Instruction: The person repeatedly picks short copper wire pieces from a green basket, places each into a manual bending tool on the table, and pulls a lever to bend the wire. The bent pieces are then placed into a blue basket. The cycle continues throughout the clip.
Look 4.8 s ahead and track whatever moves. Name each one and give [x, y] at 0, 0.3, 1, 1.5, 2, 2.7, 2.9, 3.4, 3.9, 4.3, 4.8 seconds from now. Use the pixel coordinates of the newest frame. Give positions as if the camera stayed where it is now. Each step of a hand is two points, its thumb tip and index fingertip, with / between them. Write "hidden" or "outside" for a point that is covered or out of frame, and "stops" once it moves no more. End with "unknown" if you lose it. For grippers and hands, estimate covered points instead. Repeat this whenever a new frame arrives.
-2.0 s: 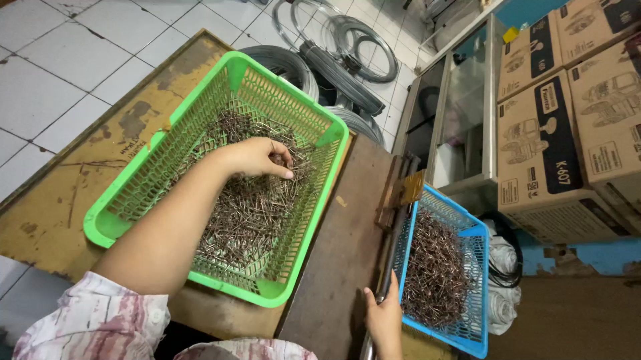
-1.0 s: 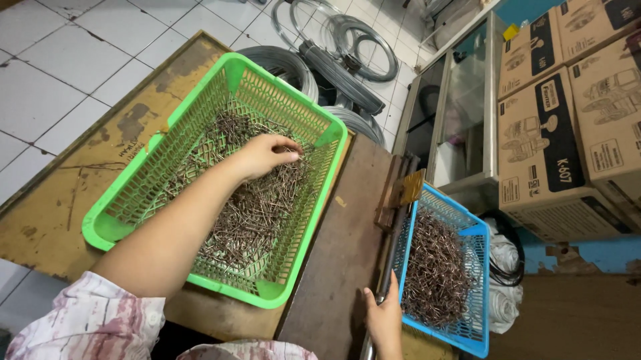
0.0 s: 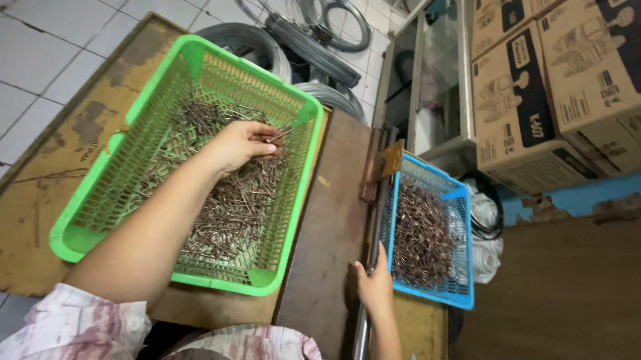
long steel lever handle: [374, 240] [370, 249] [393, 239] [391, 245] [387, 244] [377, 246] [376, 247] [371, 248] [370, 253] [366, 249] [364, 250]
short copper wire piece: [280, 134] [315, 148] [349, 166] [360, 173] [365, 174] [370, 175] [370, 176] [371, 178] [372, 181] hidden hidden
left hand: [274, 151]/[279, 134] [300, 160]/[303, 150] [335, 165]/[341, 161] [350, 173]/[357, 168] [354, 175]/[362, 170] [355, 176]/[363, 170] [355, 177]/[363, 171] [362, 180]/[378, 162] [406, 275]/[417, 253] [400, 277]/[413, 257] [399, 279]/[419, 263]
right hand: [358, 263]/[380, 241] [356, 268]/[378, 243] [377, 265]/[401, 231] [376, 268]/[398, 237] [371, 269]/[395, 240] [365, 271]/[384, 242] [365, 271]/[383, 242] [355, 271]/[373, 255] [355, 275]/[366, 279] [355, 277]/[362, 281] [357, 277]/[357, 289]

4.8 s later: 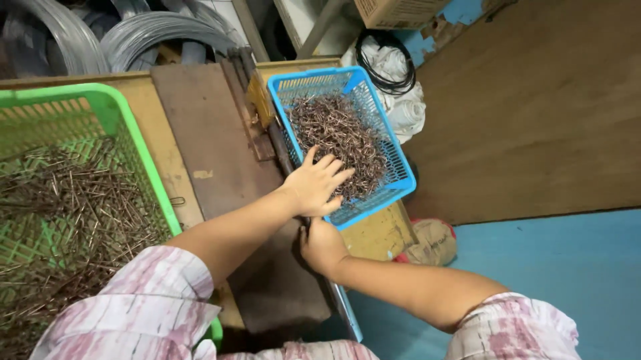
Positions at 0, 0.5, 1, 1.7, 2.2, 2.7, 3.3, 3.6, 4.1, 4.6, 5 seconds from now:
long steel lever handle: [294, 194] [295, 193] [299, 198] [300, 200] [317, 207] [326, 209] [298, 206] [298, 204] [297, 204] [293, 205] [296, 200]
short copper wire piece: hidden hidden hidden [252, 127] [252, 133] [260, 148] [276, 160] [279, 152] [282, 182] hidden hidden
left hand: [341, 200]/[350, 173] [344, 202]/[346, 171] [302, 148]/[298, 130] [242, 131]/[241, 124] [238, 139]/[238, 135] [239, 147]/[239, 139] [258, 177]/[260, 168] [260, 170]/[264, 168] [249, 182]/[255, 164] [218, 175]/[161, 115] [162, 227]/[105, 189]
right hand: [303, 223]/[310, 231] [302, 227]/[310, 228] [298, 229]/[308, 211] [296, 240]/[309, 196] [306, 241]/[324, 184] [313, 239]/[327, 176] [298, 243]/[310, 199] [296, 239]/[309, 200] [294, 239]/[306, 201] [290, 238]/[304, 199] [293, 231]/[301, 191]

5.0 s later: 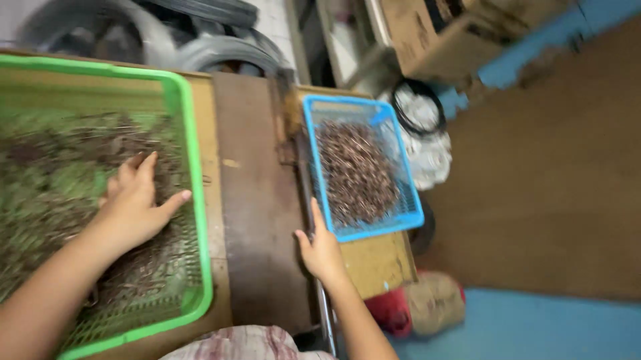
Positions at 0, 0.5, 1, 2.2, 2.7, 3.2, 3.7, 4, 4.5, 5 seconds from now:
long steel lever handle: [307, 205] [316, 191] [313, 186] [317, 195] stops
left hand: [188, 195]/[152, 154] [195, 208]/[150, 160] [182, 235]/[160, 178] [160, 170]/[161, 169] [109, 143]/[137, 148] [141, 166]/[152, 168] [152, 163]/[163, 165] [157, 172]/[163, 175] [151, 181]/[168, 162] [166, 177]/[174, 174]
right hand: [298, 233]/[314, 199] [308, 225]/[324, 192] stops

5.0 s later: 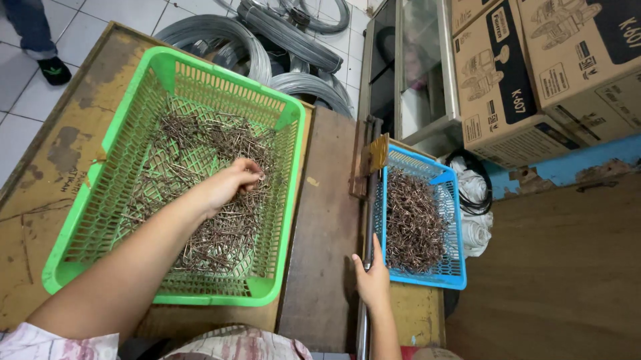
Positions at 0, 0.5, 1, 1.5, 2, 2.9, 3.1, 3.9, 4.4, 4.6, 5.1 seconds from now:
long steel lever handle: [370, 228] [367, 229] [367, 230] [365, 233] [364, 235] [364, 231] [363, 230] [383, 234] [395, 241] [396, 241] [392, 245]
short copper wire piece: hidden hidden hidden hidden hidden [247, 136] [253, 153] [324, 172] [337, 168] [340, 167] [351, 165]
left hand: [259, 177]/[263, 177] [259, 174]/[258, 172] [234, 145]/[244, 160] [247, 157]/[227, 145] [248, 159]/[219, 153] [240, 138]/[247, 127] [247, 146]/[254, 156] [319, 172]/[316, 146] [323, 167]/[328, 164] [329, 174]/[331, 171] [347, 165]/[346, 162]
right hand: [355, 257]/[375, 235] [354, 256]/[373, 234] [352, 256]/[372, 233] [351, 260]/[371, 237] [349, 259]/[369, 237] [349, 256]/[370, 234] [350, 255]/[370, 233] [371, 261]/[388, 223] [380, 261]/[397, 225] stops

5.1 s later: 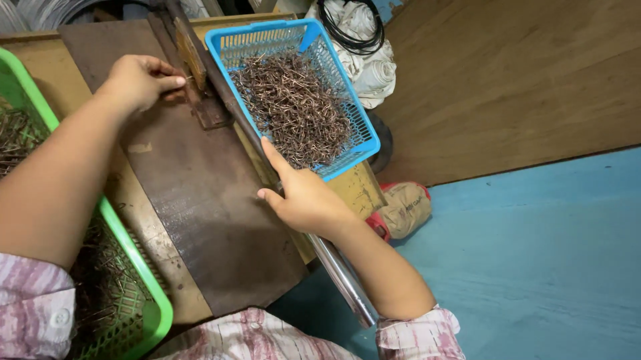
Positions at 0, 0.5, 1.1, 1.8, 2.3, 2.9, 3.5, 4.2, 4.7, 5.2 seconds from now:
long steel lever handle: [267, 160] [266, 160] [253, 163] [251, 162] [257, 166] [254, 160] [251, 160] [254, 155] [254, 158] [252, 160]
short copper wire piece: [189, 78] [189, 84] [202, 82] [203, 81] [194, 81] [194, 81] hidden hidden hidden hidden
left hand: [185, 81]/[182, 78] [183, 92]/[185, 78] [192, 89]/[196, 80] [193, 89]/[197, 80] [181, 87]/[169, 50] [301, 150]/[296, 122] [301, 153]/[299, 126] [301, 156]/[304, 123] [304, 158]/[303, 127] [180, 91]/[176, 70]
right hand: [262, 194]/[264, 139] [261, 192]/[264, 138] [258, 199]/[257, 153] [259, 199]/[257, 154] [258, 198]/[267, 161] [252, 200]/[265, 177] [257, 190]/[269, 189] [255, 191]/[272, 193] [255, 187]/[269, 192] [255, 197]/[258, 154]

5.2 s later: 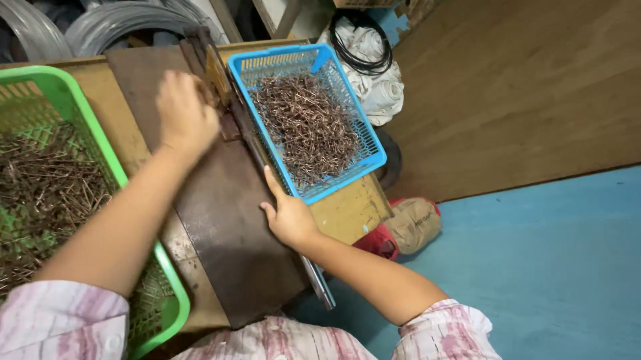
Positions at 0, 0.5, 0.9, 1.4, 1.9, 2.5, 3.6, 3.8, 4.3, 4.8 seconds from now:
long steel lever handle: [263, 172] [260, 170] [263, 169] [284, 158] [268, 174] [264, 170] [268, 169] [273, 166] [270, 155] [268, 158]
short copper wire piece: hidden hidden [210, 102] [230, 125] [248, 136] hidden hidden hidden hidden hidden
left hand: [200, 109]/[198, 91] [205, 106]/[202, 100] [203, 109]/[200, 103] [215, 134]/[213, 128] [233, 150]/[230, 145] [187, 170]/[162, 174] [115, 200]/[75, 169] [121, 200]/[66, 166] [116, 243]/[101, 178] [65, 223]/[82, 167]
right hand: [264, 207]/[268, 167] [267, 207]/[263, 167] [269, 207]/[265, 162] [282, 185]/[278, 132] [269, 212]/[274, 169] [267, 205]/[271, 165] [270, 206]/[275, 164] [275, 201]/[280, 160] [277, 188]/[280, 148] [273, 190]/[277, 150]

